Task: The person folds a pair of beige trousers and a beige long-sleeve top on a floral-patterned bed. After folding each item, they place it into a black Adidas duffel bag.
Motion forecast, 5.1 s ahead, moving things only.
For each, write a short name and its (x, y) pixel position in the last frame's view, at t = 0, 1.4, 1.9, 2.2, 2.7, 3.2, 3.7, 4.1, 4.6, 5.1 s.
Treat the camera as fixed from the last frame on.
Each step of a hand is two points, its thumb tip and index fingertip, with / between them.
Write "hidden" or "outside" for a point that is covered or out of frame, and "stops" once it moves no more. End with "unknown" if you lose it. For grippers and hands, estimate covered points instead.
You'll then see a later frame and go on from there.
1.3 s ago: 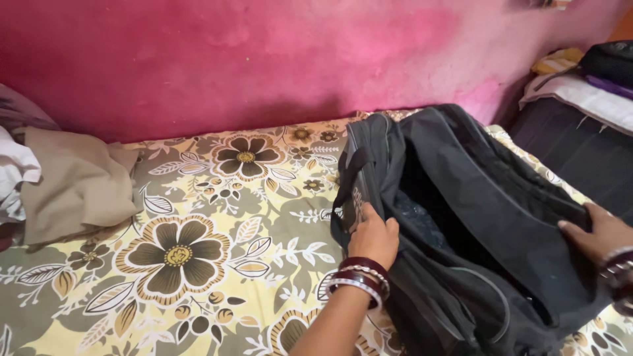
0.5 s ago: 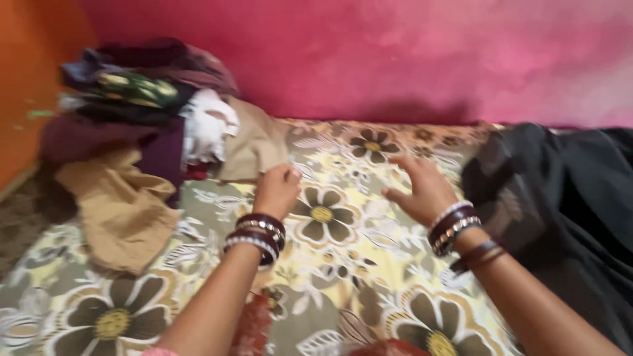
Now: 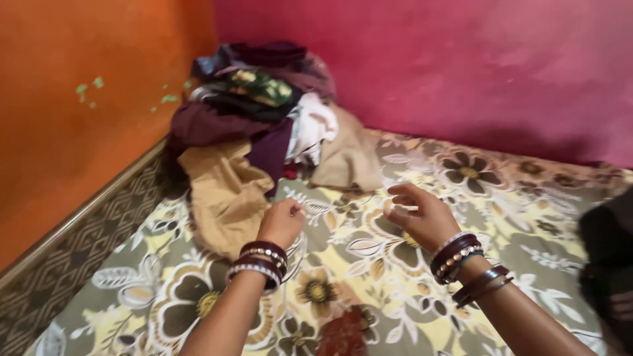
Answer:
beige trousers: (226, 198) (346, 174) (414, 241) (476, 240) (420, 241) (440, 332) (445, 350) (445, 350) (436, 328) (400, 285)
left hand: (302, 210)/(300, 209) (436, 195)/(427, 199) (481, 193)/(452, 176) (420, 229)/(383, 221) (363, 233)/(358, 221) (442, 277)/(435, 269) (476, 254)/(472, 274) (487, 267)/(475, 285) (453, 264)/(442, 273) (321, 196)/(310, 196)
right hand: (385, 208)/(389, 189) (444, 197)/(401, 197) (473, 246)/(467, 238) (584, 238)/(580, 239) (564, 242)/(558, 244) (483, 299)/(496, 287) (486, 286)/(484, 285) (473, 290)/(481, 285) (446, 285)/(439, 289) (532, 311)/(526, 321)

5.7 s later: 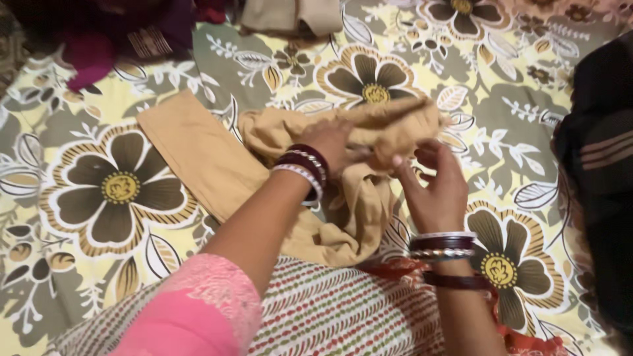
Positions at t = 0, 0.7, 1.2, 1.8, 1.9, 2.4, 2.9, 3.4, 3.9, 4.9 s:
beige trousers: (321, 193) (324, 160) outside (313, 171) (300, 172) (307, 174) (292, 149) (291, 128) (284, 147) (261, 131)
left hand: (369, 156)/(351, 123) (313, 66)/(325, 71) outside (192, 158)/(184, 141) (234, 172)/(245, 151) (241, 103)/(239, 106) (241, 10)/(239, 16) (161, 132)/(146, 106) (159, 147)/(181, 148) outside
right hand: (391, 158)/(417, 147) (364, 220)/(390, 175) (592, 132)/(621, 100) (390, 202)/(380, 178) (348, 199)/(339, 178) (375, 162)/(373, 139) (534, 157)/(550, 138) (354, 173)/(363, 141) (364, 175)/(371, 145) (288, 215)/(280, 177)

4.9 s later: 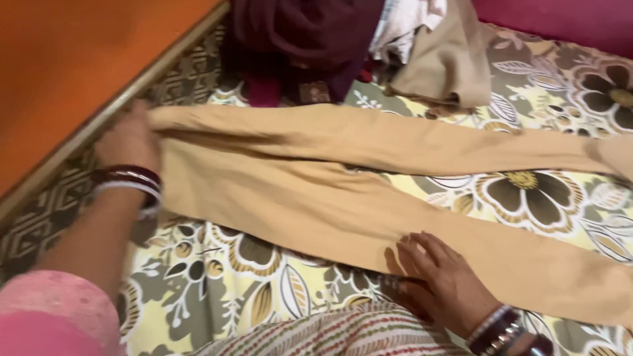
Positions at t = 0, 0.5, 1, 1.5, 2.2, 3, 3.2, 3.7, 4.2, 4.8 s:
beige trousers: (361, 183) (350, 198) (391, 213) (410, 234) (357, 220) (365, 208) (365, 208) (343, 187) (323, 185) (364, 216)
left hand: (160, 140)/(156, 123) (465, 244)/(469, 229) (541, 311)/(527, 248) (561, 354)/(584, 327) (437, 227)/(443, 223) (505, 274)/(520, 244) (509, 243)/(515, 221) (443, 169)/(446, 166) (440, 173)/(442, 177) (488, 210)/(491, 197)
right hand: (407, 289)/(406, 246) (596, 282)/(616, 280) outside outside (623, 303)/(629, 298) (582, 284)/(584, 282) (568, 281)/(572, 285) (514, 209)/(519, 202) (494, 164)/(493, 143) (546, 258)/(566, 249)

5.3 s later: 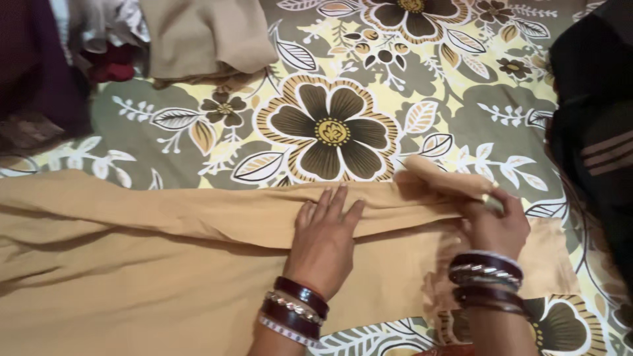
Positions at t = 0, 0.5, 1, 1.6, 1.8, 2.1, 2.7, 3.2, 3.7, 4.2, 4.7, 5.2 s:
beige trousers: (228, 252) (241, 259) (249, 309) (261, 289) (230, 301) (187, 340) (45, 331) (51, 294) outside outside (88, 317) (113, 331)
left hand: (343, 236)/(358, 201) (362, 236)/(378, 199) (356, 309)/(378, 279) (375, 336)/(381, 297) (392, 339)/(395, 313) (307, 329)/(306, 297) outside outside outside outside outside outside
right hand: (468, 198)/(476, 187) (564, 195)/(582, 171) (611, 260)/(632, 245) (562, 249)/(595, 251) (593, 246)/(630, 250) (468, 254)/(481, 218) (79, 244)/(84, 210) outside/(37, 202) outside outside (13, 293)/(29, 276) (67, 263)/(115, 244)

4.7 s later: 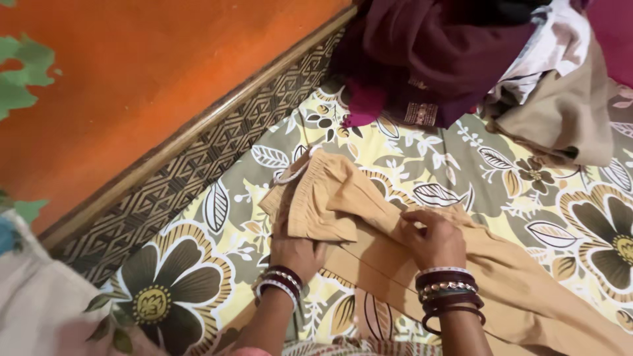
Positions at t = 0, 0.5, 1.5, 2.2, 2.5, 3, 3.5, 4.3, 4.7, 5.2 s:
beige trousers: (455, 267) (450, 283) (413, 242) (435, 265) (470, 286) (502, 321) (485, 312) (515, 319) (508, 319) (513, 321)
left hand: (324, 240)/(312, 213) (295, 200)/(272, 193) (282, 206)/(271, 202) (286, 204)/(270, 197) (430, 270)/(441, 263) outside outside outside outside (592, 351)/outside
right hand: (409, 221)/(413, 216) (443, 226)/(453, 230) (455, 184)/(465, 194) (542, 290)/(545, 270) outside outside outside outside outside outside

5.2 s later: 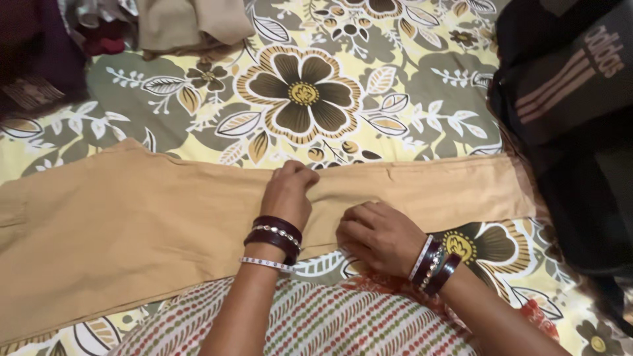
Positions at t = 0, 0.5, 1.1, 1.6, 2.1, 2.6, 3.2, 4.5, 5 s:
beige trousers: (218, 222) (216, 222) (216, 216) (217, 215) (210, 215) (213, 220) (205, 227) (138, 229) (337, 215)
left hand: (301, 190)/(316, 180) (301, 190)/(316, 181) (319, 182)/(317, 176) (326, 180)/(317, 172) (322, 175)/(319, 169) (357, 206)/(357, 176) (373, 199)/(366, 173) outside (243, 201)/(234, 190)
right hand: (346, 247)/(341, 232) (373, 248)/(362, 235) (433, 175)/(430, 165) (431, 173)/(426, 165) (438, 165)/(438, 162) (405, 206)/(403, 180) (471, 168)/(481, 164) (238, 209)/(256, 193) (482, 212)/(489, 202)

